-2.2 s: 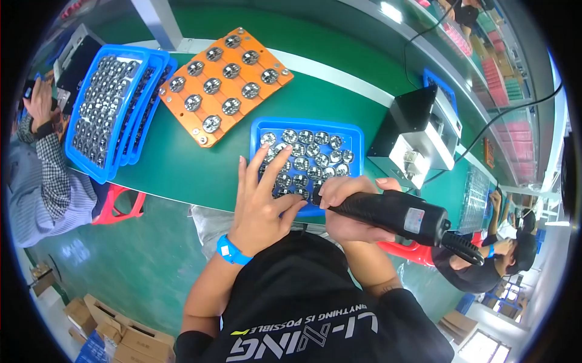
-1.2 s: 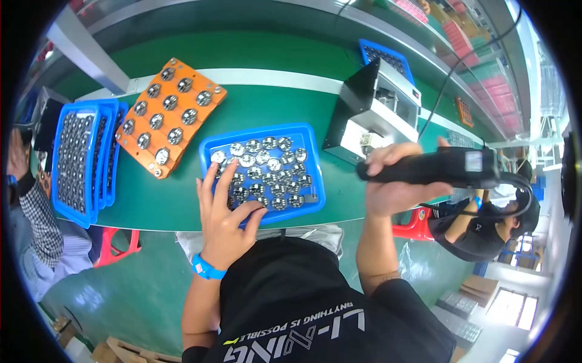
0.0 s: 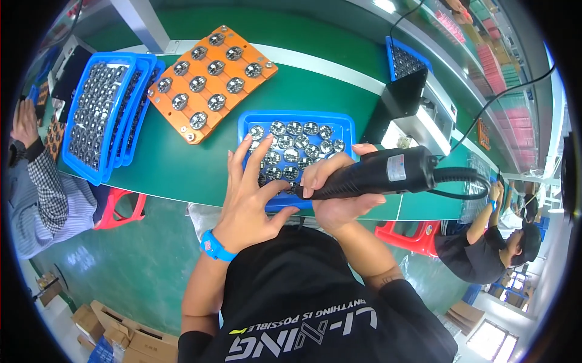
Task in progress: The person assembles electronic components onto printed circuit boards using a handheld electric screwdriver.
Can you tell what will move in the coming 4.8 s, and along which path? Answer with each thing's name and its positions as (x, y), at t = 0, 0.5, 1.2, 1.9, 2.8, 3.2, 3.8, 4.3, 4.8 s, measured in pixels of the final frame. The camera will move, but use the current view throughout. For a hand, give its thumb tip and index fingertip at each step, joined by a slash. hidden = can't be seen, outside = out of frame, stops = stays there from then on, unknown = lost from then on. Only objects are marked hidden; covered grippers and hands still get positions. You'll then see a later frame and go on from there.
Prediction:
black electric screwdriver: (368, 175) (361, 181) (385, 182) (476, 169) (379, 122) (363, 128) (360, 104) (479, 163) (479, 182)
left hand: (290, 210)/(286, 189) (289, 204)/(287, 188) (286, 197)/(284, 181) (282, 160)/(281, 124) (286, 147)/(286, 138) (286, 147)/(288, 139) (286, 147)/(288, 139) (281, 147)/(282, 141) (281, 147)/(284, 142)
right hand: (394, 207)/(353, 141) (378, 213)/(342, 149) (396, 231)/(381, 131) (492, 192)/(478, 141) (405, 154)/(366, 87) (365, 167)/(349, 96) (359, 122)/(340, 81) (503, 198)/(488, 126) (495, 215)/(489, 157)

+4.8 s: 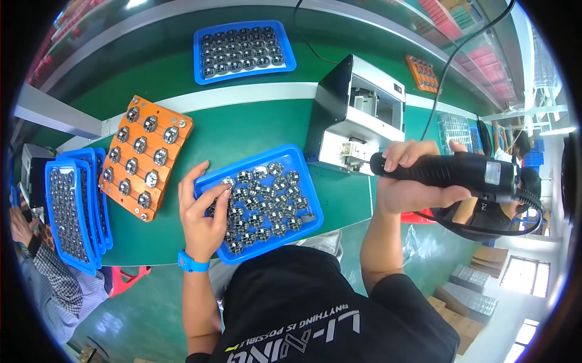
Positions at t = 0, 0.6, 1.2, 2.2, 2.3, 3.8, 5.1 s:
black electric screwdriver: (444, 171) (410, 156) (257, 153) (219, 151) (233, 149) (259, 169) (424, 149)
left hand: (225, 193)/(225, 188) (215, 203)/(218, 185) (221, 206)/(221, 187) (224, 195)/(221, 189) (225, 194)/(221, 188) (232, 218)/(225, 207) (224, 215)/(223, 204)
right hand: (470, 204)/(451, 135) (444, 176)/(405, 119) (265, 181)/(238, 123) (215, 195)/(212, 133) (224, 195)/(221, 127) (282, 200)/(240, 135) (460, 172)/(419, 106)

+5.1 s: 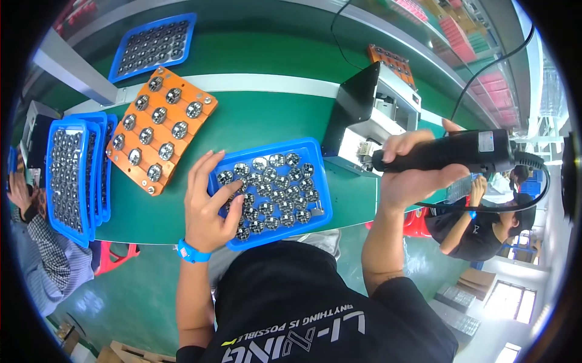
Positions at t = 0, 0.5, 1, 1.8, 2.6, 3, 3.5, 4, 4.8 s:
black electric screwdriver: (441, 154) (424, 152) (303, 161) (260, 151) (442, 164) (432, 163) (313, 193) (294, 186) (444, 172)
left hand: (237, 197)/(238, 186) (229, 201)/(235, 188) (226, 204)/(234, 189) (230, 203)/(232, 193) (237, 197)/(233, 196) (239, 198)/(233, 196) (241, 198)/(237, 192) (239, 199)/(237, 193) (239, 194)/(235, 188)
right hand: (471, 177)/(439, 116) (452, 168)/(419, 128) (315, 199)/(275, 125) (247, 190)/(238, 137) (466, 190)/(442, 132) (459, 183)/(427, 132) (331, 234)/(294, 150) (296, 228)/(276, 150) (467, 196)/(454, 140)

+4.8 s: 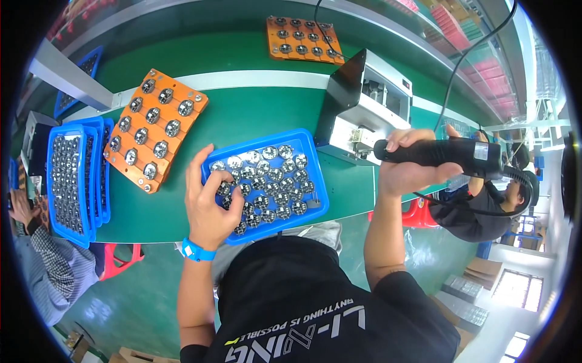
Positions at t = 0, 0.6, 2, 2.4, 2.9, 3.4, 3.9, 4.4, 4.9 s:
black electric screwdriver: (438, 153) (395, 153) (273, 173) (430, 154) (432, 139) (336, 209) (306, 214) (291, 197) (404, 166)
left hand: (233, 189)/(229, 183) (223, 206)/(234, 192) (227, 200)/(229, 197) (240, 206)/(234, 198) (237, 205)/(233, 196) (238, 203)/(232, 197) (240, 204)/(234, 198) stops
right hand: (463, 176)/(445, 121) (431, 170)/(390, 115) (271, 206)/(256, 136) (460, 176)/(436, 112) (451, 159)/(426, 111) (368, 250)/(330, 167) (326, 257)/(297, 178) (299, 235)/(278, 164) (438, 194)/(415, 117)

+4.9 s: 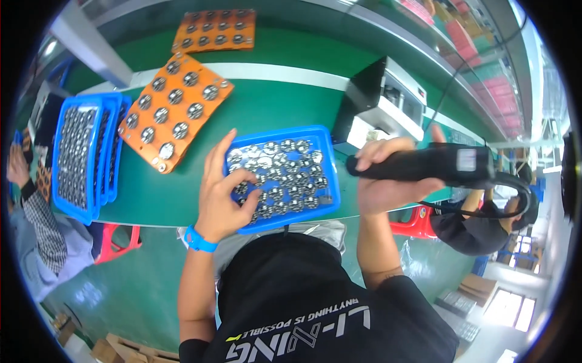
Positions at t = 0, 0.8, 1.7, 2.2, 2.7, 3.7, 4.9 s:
black electric screwdriver: (421, 166) (432, 157) (303, 192) (332, 172) (446, 160) (445, 165) (362, 190)
left hand: (254, 192)/(253, 185) (253, 189)/(250, 182) (255, 190)/(252, 181) (253, 190)/(251, 183) (258, 205)/(252, 179) stops
right hand: (450, 193)/(433, 122) (460, 176)/(431, 125) (311, 230)/(283, 160) (358, 211)/(321, 123) (472, 184)/(454, 129) (473, 187)/(452, 130) (392, 219)/(354, 140)

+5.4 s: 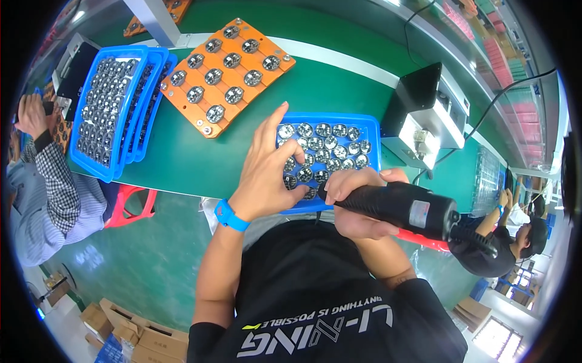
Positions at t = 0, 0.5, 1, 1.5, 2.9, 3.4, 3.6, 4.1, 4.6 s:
black electric screwdriver: (389, 204) (379, 206) (419, 184) (484, 156) (381, 190) (365, 190) (373, 174) (487, 166) (469, 163)
left hand: (300, 183)/(297, 163) (301, 182)/(296, 163) (300, 185)/(297, 167) (300, 180)/(295, 167) (299, 180)/(296, 163) (300, 178)/(296, 162) (300, 180)/(296, 163) (290, 178)/(285, 161) (280, 190)/(285, 147)
right hand: (397, 246)/(385, 169) (378, 241)/(367, 169) (434, 221)/(421, 138) (500, 169)/(486, 131) (395, 227)/(368, 154) (350, 228)/(337, 156) (360, 211)/(347, 142) (507, 186)/(495, 140) (494, 186)/(475, 135)

